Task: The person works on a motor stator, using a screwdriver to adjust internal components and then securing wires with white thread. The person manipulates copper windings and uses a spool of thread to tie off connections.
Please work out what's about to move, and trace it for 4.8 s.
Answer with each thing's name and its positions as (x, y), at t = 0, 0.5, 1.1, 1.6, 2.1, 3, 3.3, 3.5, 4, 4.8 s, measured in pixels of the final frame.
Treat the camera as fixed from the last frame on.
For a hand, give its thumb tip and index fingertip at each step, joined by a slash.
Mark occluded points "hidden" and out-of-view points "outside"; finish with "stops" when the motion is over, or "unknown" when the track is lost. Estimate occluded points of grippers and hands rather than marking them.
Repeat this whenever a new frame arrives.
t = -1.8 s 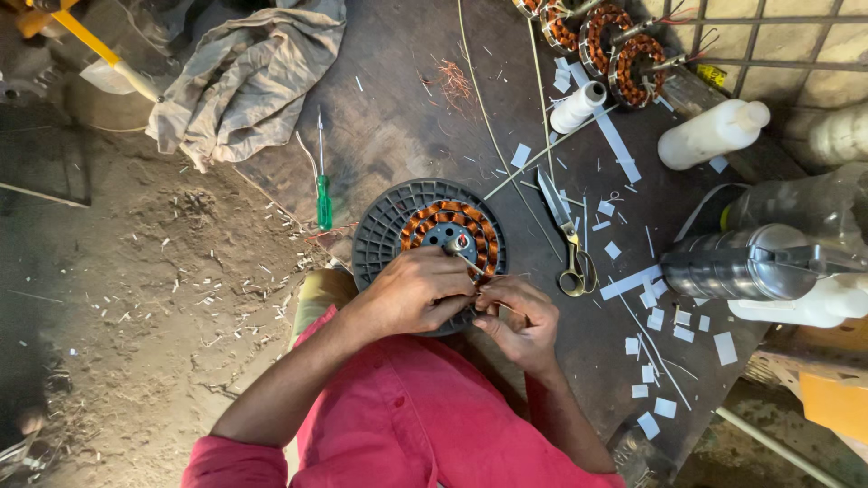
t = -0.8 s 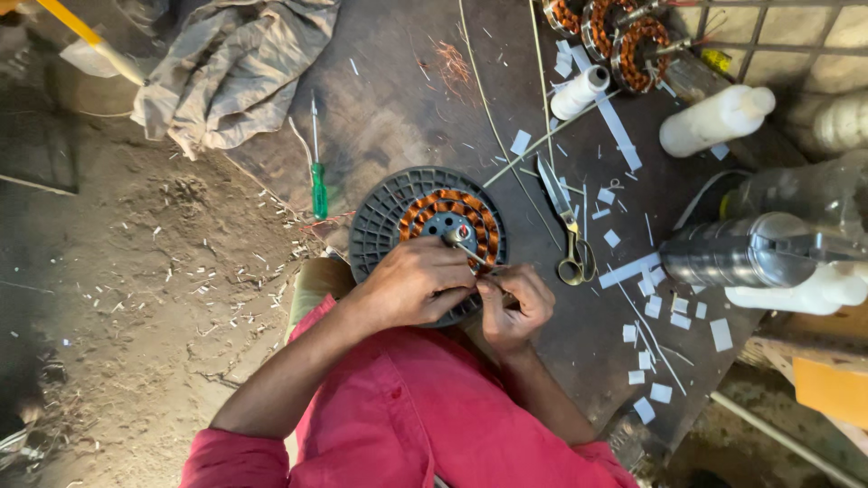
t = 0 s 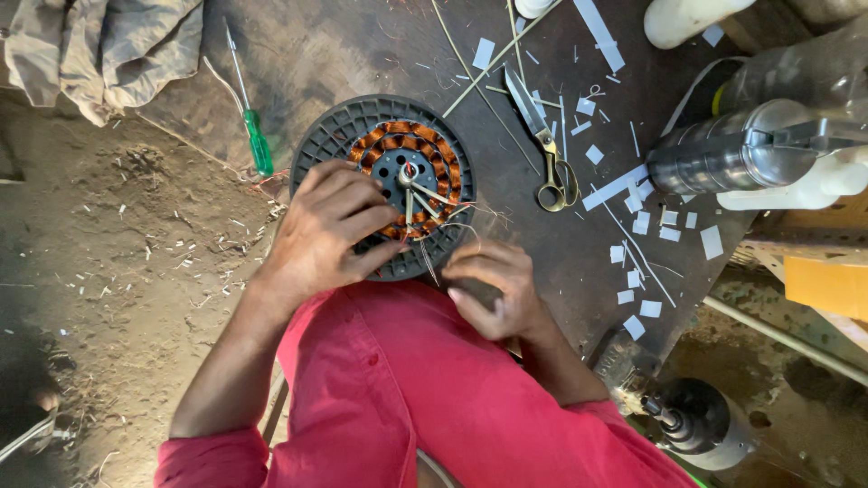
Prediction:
copper-wound motor stator: (404, 178) (384, 170) (385, 176) (386, 178) (386, 172) (377, 180) (374, 180) (374, 179) (379, 175) (384, 177)
left hand: (398, 251)/(392, 216) (414, 239)/(414, 217) (409, 248)/(423, 227) (419, 248)/(424, 233) (419, 244)/(432, 223) (428, 238)/(441, 220) (440, 243)/(438, 229) (430, 241)/(433, 224) (431, 240)/(433, 225) (434, 232)/(440, 216)
right hand: (449, 287)/(452, 273) (451, 250)/(453, 241) (417, 249)/(431, 238) (443, 232)/(451, 232) (455, 242)/(466, 226) (450, 233)/(455, 231) (452, 229)/(456, 224) (450, 230)/(453, 228) (458, 220)/(463, 218) (459, 201)/(460, 208)

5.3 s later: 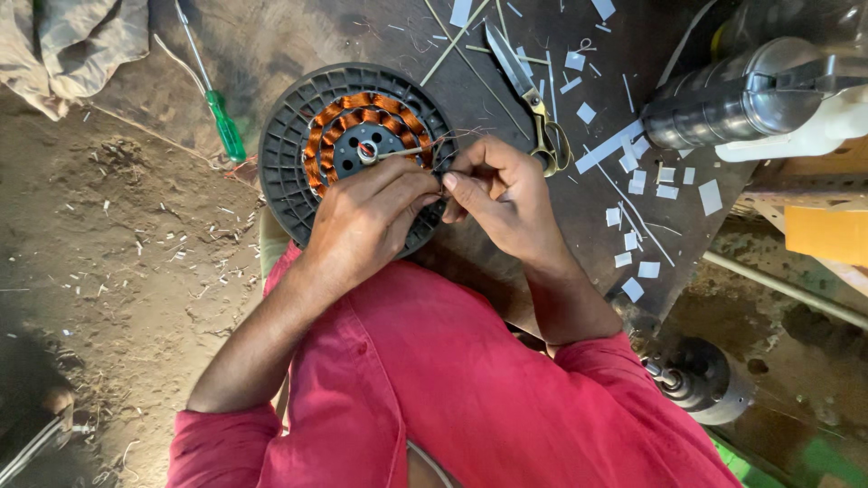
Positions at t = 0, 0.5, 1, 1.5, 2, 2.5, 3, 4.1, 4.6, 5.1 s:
copper-wound motor stator: (368, 150) (373, 152) (371, 150) (369, 154) (373, 151) (372, 156) (373, 152) (369, 150) (368, 148) (364, 128)
left hand: (428, 200)/(432, 185) (438, 199)/(436, 184) (439, 210)/(435, 189) (438, 212)/(433, 197) (434, 213)/(438, 200) (436, 218)/(435, 204) (428, 219)/(441, 196) (429, 213)/(435, 199) (421, 212)/(426, 195) (413, 191)/(423, 171)
right hand: (451, 179)/(456, 179) (453, 164)/(457, 171) (457, 194)/(456, 200) (458, 203)/(467, 203) (475, 169)/(471, 174) (462, 194)/(463, 196) (468, 197)/(464, 204) (462, 195)/(465, 198) (442, 196)/(456, 190) (449, 178)/(450, 187)

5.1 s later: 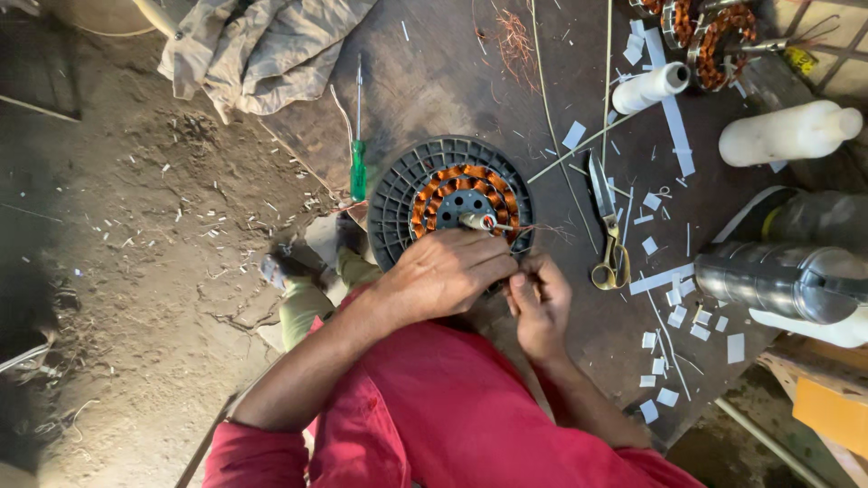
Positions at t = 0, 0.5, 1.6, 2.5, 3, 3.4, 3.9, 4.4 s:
right hand: (519, 274)/(514, 279) (506, 270)/(518, 268) (517, 275)/(515, 266) (524, 270)/(538, 258) (519, 273)/(519, 270) (520, 276)/(530, 269) (515, 278)/(518, 267) (515, 273)/(520, 271)

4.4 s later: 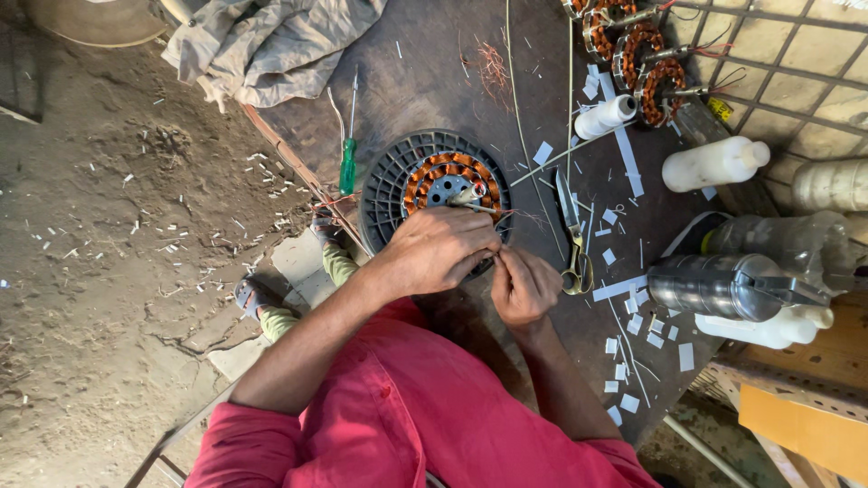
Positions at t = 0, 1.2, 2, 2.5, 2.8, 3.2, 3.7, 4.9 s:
right hand: (499, 252)/(504, 248) (513, 254)/(506, 252) (507, 258)/(518, 247) (500, 264)/(499, 266) (498, 260)/(507, 258) (493, 269)/(495, 260) (500, 264)/(507, 260) (498, 266)/(504, 264)

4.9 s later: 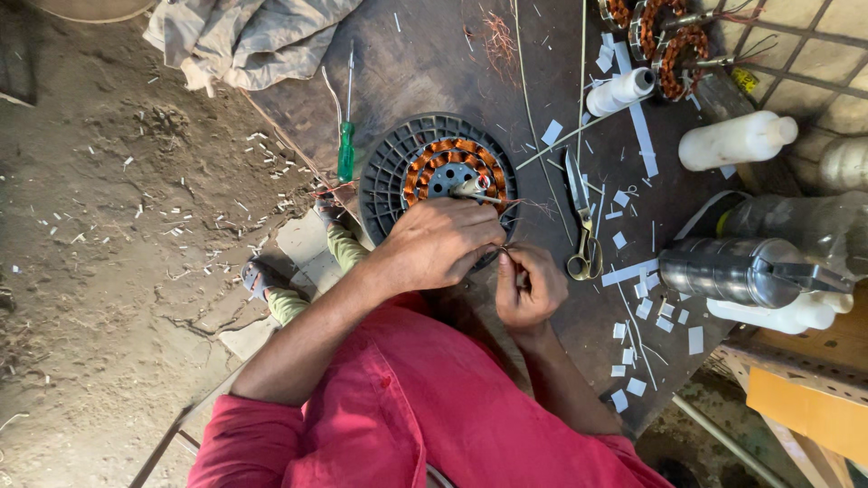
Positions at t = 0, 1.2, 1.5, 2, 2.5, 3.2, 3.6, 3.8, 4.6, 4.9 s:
left hand: (490, 250)/(491, 241) (489, 255)/(492, 244) (489, 255)/(494, 245) (480, 254)/(486, 245) (479, 254)/(487, 242) (480, 257)/(487, 243) (487, 255)/(493, 245) (484, 254)/(490, 246) (474, 260)/(490, 254) (459, 279)/(466, 274)
right hand: (507, 252)/(514, 250) (504, 255)/(513, 256) (494, 265)/(500, 258) (499, 255)/(505, 252) (493, 255)/(506, 256) (491, 254)/(506, 256) (481, 270)/(485, 264) (492, 265)/(501, 264) (576, 223)/(592, 200) (588, 211)/(606, 185)

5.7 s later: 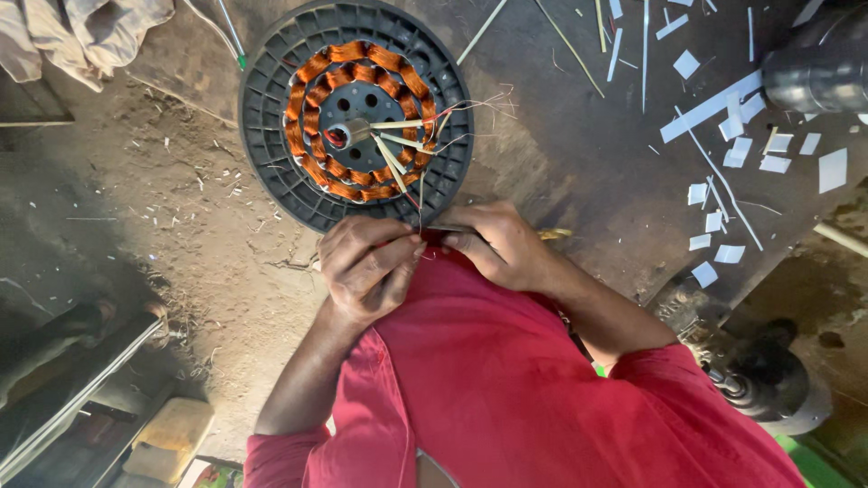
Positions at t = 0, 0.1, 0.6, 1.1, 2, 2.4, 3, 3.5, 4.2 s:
brass-handled scissors: (486, 230) (483, 233) (476, 231) (521, 218) (503, 210) (509, 205) (524, 202) (535, 174) (513, 173)
left hand: (424, 247)/(414, 245) (425, 248)/(416, 243) (428, 248)/(418, 241) (446, 192)/(451, 154) (442, 253)/(453, 235) (461, 233)/(477, 218) (465, 222)/(475, 213) (461, 248)/(470, 229) (467, 254)/(472, 230)
right hand: (447, 240)/(428, 227) (445, 239)/(429, 230) (441, 233)/(439, 231) (488, 216)/(491, 217) (462, 214)/(460, 211) (481, 198)/(469, 195) (490, 202)/(477, 194) (477, 178)/(471, 168) (464, 173)/(472, 171)

